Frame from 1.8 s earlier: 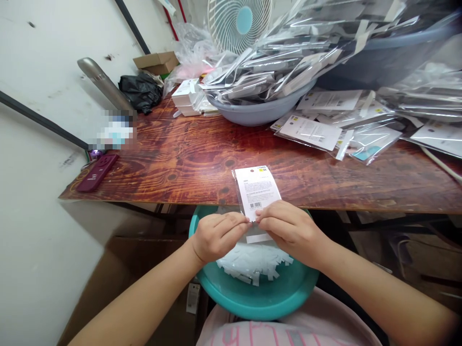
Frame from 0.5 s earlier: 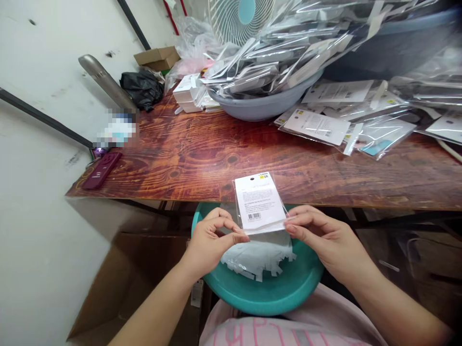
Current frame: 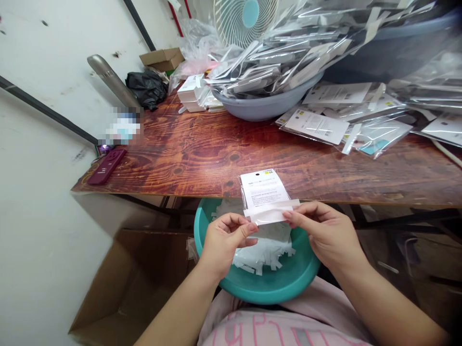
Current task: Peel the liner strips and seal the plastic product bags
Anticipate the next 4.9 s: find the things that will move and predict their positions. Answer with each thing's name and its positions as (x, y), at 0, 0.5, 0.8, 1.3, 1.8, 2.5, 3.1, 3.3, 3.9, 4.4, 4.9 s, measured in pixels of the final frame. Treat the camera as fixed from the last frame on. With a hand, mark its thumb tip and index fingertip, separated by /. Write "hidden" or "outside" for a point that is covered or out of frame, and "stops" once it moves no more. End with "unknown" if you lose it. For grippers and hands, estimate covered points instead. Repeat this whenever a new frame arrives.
clear bag with white product card: (266, 197) (266, 195) (265, 192) (272, 196) (277, 199) (262, 213) (279, 199) (278, 193) (273, 179) (277, 171) (266, 172)
white liner strip: (271, 208) (270, 208) (271, 211) (285, 233) (294, 238) (282, 252) (295, 233) (291, 224) (285, 200) hidden hidden
left hand: (256, 223)/(247, 226) (257, 224)/(246, 228) (255, 230)/(237, 236) (258, 262)/(254, 251) (260, 267)/(260, 256) (275, 280)/(287, 276) (286, 264)/(283, 265) (283, 244)/(281, 246) (281, 215)/(275, 223) (263, 219)/(276, 227) (263, 224)/(273, 235)
right hand: (286, 216)/(295, 215) (291, 214)/(304, 217) (299, 220)/(315, 221) (348, 259)/(391, 265) (355, 264)/(405, 250) (330, 269)/(385, 260) (343, 250)/(395, 243) (332, 236)/(377, 230) (313, 205)/(337, 192) (272, 222)/(270, 222) (271, 228)/(278, 232)

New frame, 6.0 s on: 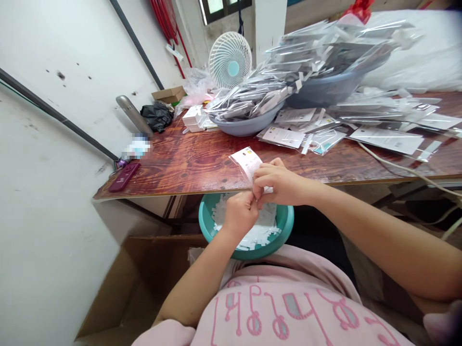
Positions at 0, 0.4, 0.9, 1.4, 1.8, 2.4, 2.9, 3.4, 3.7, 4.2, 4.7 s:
clear bag with white product card: (248, 166) (249, 165) (251, 162) (248, 161) (242, 162) (245, 167) (200, 165) (207, 159) (213, 160) (217, 155) (220, 155)
left hand: (252, 200)/(259, 207) (255, 198)/(261, 207) (243, 194)/(250, 203) (237, 195)/(244, 202) (238, 196)/(245, 205) (241, 200)/(250, 205) (213, 183)/(215, 194) (217, 187)/(221, 195) (224, 187)/(227, 196) (230, 186)/(233, 197) (234, 183)/(240, 196)
right hand: (258, 200)/(260, 199) (259, 200)/(263, 202) (255, 193)/(261, 193) (245, 186)/(240, 192) (243, 195)/(246, 197) (252, 198)/(254, 202) (294, 178)/(303, 173) (252, 198)/(246, 183) (252, 177)/(254, 163) (253, 170)/(260, 167) (253, 157)/(260, 157)

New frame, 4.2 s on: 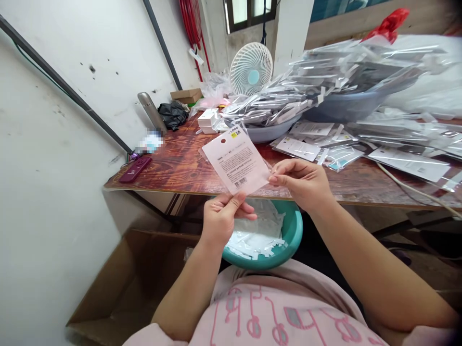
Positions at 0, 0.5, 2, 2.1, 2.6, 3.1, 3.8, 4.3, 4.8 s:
clear bag with white product card: (236, 161) (240, 162) (253, 170) (257, 170) (260, 168) (259, 171) (254, 173) (167, 234) hidden
clear bag with white product card: (298, 148) (298, 148) (298, 148) (298, 148) (298, 148) (298, 148) (298, 148) (298, 148) (304, 137)
white liner strip: (322, 157) (322, 157) (322, 157) (322, 157) (322, 157) (322, 157) (322, 157) (322, 157) (311, 159)
left hand: (246, 194)/(247, 205) (251, 191)/(255, 205) (251, 188)/(250, 180) (245, 187)/(242, 185) (238, 187)/(239, 188) (245, 187)/(244, 190) (247, 194)/(246, 189) (155, 227)/(161, 223) (206, 238)/(211, 238)
right hand: (272, 181)/(279, 179) (273, 168)/(281, 169) (265, 194)/(277, 194) (270, 195)/(281, 193) (278, 184)/(285, 186) (276, 189)/(283, 188) (281, 185)/(282, 188) (300, 169)/(302, 166) (324, 135)/(321, 140)

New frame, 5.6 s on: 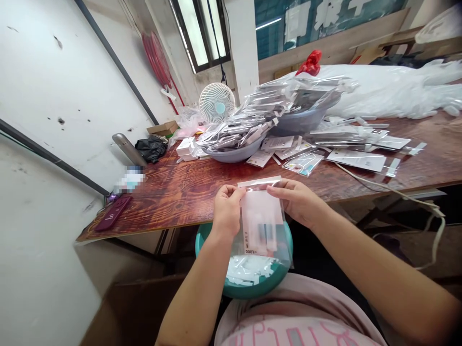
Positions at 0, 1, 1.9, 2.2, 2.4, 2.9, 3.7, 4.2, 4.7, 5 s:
clear bag with white product card: (263, 221) (266, 221) (248, 191) (251, 212) (252, 214) (252, 214) (248, 217) (246, 210) (242, 211) (241, 211)
white liner strip: (258, 182) (260, 176) (249, 184) (257, 227) (258, 229) (256, 225) (255, 228) hidden hidden hidden
left hand: (247, 188)/(238, 194) (243, 185)/(240, 190) (235, 191)/(231, 189) (244, 233)/(241, 234) (248, 234)/(242, 237) (249, 233)/(239, 242) (252, 237)/(253, 243) (246, 242)/(252, 246) (247, 243)/(253, 254) (249, 241)/(254, 249)

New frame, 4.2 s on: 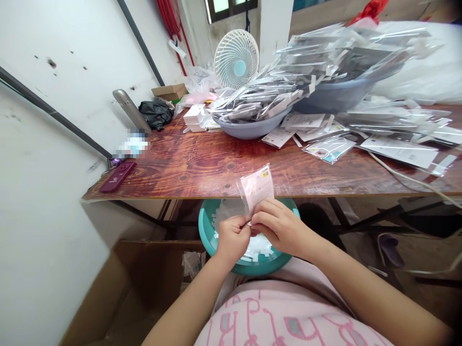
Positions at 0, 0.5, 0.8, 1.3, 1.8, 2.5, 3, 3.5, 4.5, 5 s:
clear bag with white product card: (258, 190) (252, 190) (252, 191) (228, 180) (199, 172) (228, 170) (235, 169) (239, 171) (256, 170) (262, 170)
left hand: (252, 223)/(259, 227) (254, 225)/(259, 235) (256, 223)/(260, 231) (239, 204)/(239, 207) (218, 202)/(218, 204) (243, 201)/(243, 207) (248, 197)/(251, 201) (248, 196)/(249, 198) (252, 181)/(253, 179) (249, 183)/(243, 184)
right hand: (257, 224)/(254, 227) (260, 226)/(262, 227) (263, 222)/(265, 226) (303, 202)/(310, 201) (259, 220)/(261, 220) (267, 189)/(271, 183) (264, 177)/(271, 175) (264, 185)/(270, 172) (266, 183)/(273, 187) (272, 186)/(279, 192)

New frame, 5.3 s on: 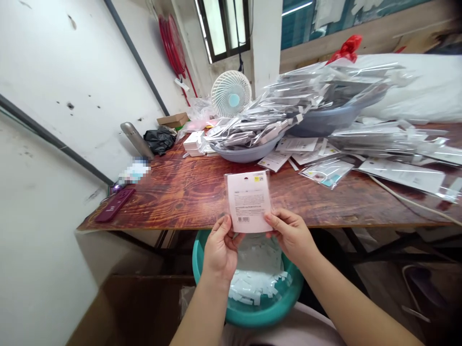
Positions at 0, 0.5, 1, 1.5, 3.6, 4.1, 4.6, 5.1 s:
clear bag with white product card: (274, 161) (274, 161) (274, 161) (274, 161) (271, 163) (238, 196) (245, 192) (262, 194)
left hand: (229, 218)/(229, 217) (228, 221)/(227, 220) (237, 227)/(233, 222) (234, 226)/(230, 224) (153, 323)/(149, 318) (237, 253)/(239, 229) (254, 208)/(242, 187) (244, 190)/(255, 199)
right hand: (265, 218)/(266, 223) (265, 209)/(260, 221) (264, 210)/(260, 216) (263, 210)/(257, 213) (281, 167)/(277, 168) (242, 206)/(245, 203) (268, 192)/(264, 193) (271, 168)/(271, 164)

